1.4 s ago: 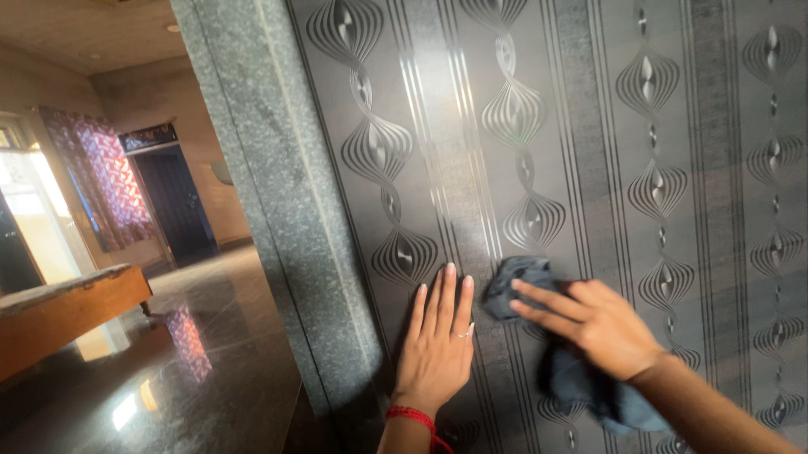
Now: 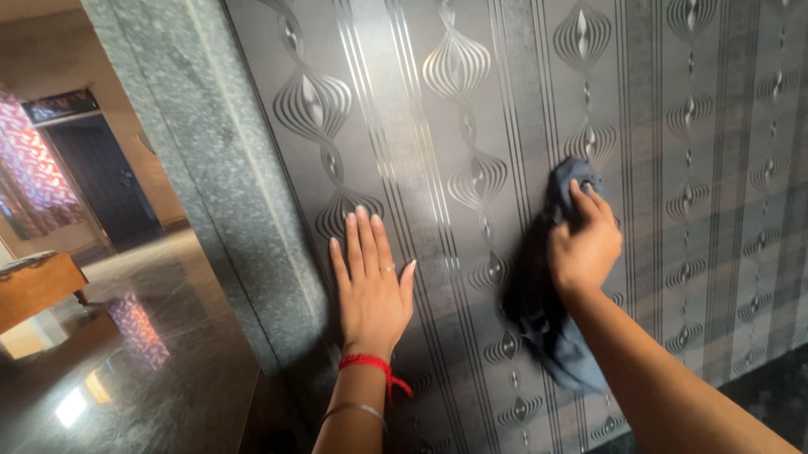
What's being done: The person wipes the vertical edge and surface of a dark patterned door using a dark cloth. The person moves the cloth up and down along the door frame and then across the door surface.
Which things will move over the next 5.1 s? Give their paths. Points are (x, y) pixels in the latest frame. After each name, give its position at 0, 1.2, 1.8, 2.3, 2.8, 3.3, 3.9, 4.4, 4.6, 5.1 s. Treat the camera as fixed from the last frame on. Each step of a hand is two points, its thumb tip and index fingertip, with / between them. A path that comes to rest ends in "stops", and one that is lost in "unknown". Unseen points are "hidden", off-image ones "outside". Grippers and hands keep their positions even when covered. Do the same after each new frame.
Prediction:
dark blue-grey cloth: (559, 284) (580, 278) (545, 311) (553, 296) (484, 317) (527, 323) (485, 320) (477, 283) (497, 368) (478, 318)
left hand: (413, 262)/(373, 217) (431, 246)/(396, 200) (428, 258)/(404, 211) (431, 266)/(414, 218) (441, 272)/(426, 226) (453, 282)/(448, 235) (424, 287)/(433, 235) (406, 261)/(401, 213) (401, 260)/(391, 210) (401, 274)/(394, 226)
right hand: (573, 222)/(575, 181) (595, 221)/(609, 193) (577, 255)/(594, 206) (564, 254)/(589, 211) (501, 275)/(538, 233) (558, 275)/(594, 250) (496, 312)/(462, 259) (461, 281)/(437, 222) (419, 369)/(382, 355) (470, 294)/(431, 259)

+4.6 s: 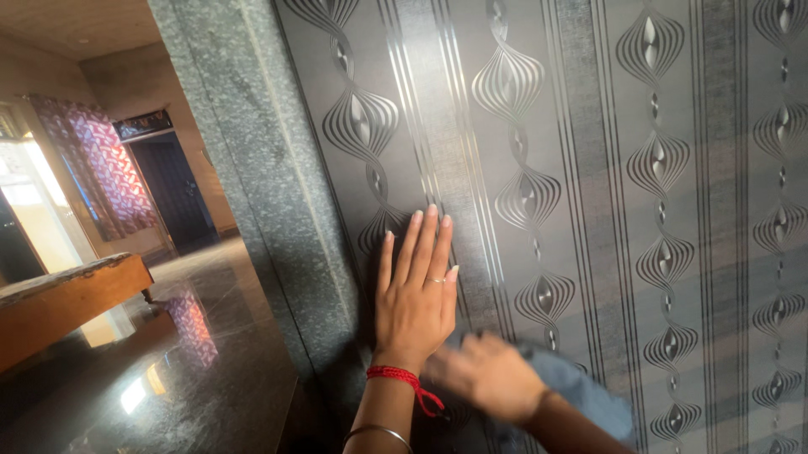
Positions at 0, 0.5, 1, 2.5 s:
dark blue-grey cloth: (549, 391) (530, 336) (526, 432) (571, 352)
left hand: (453, 270)/(445, 220) (452, 285)/(446, 236) (472, 310)/(477, 267) (472, 314)/(482, 271)
right hand: (464, 385)/(427, 367) (521, 310)/(481, 271) (508, 451)/(458, 444) (577, 319)/(609, 253)

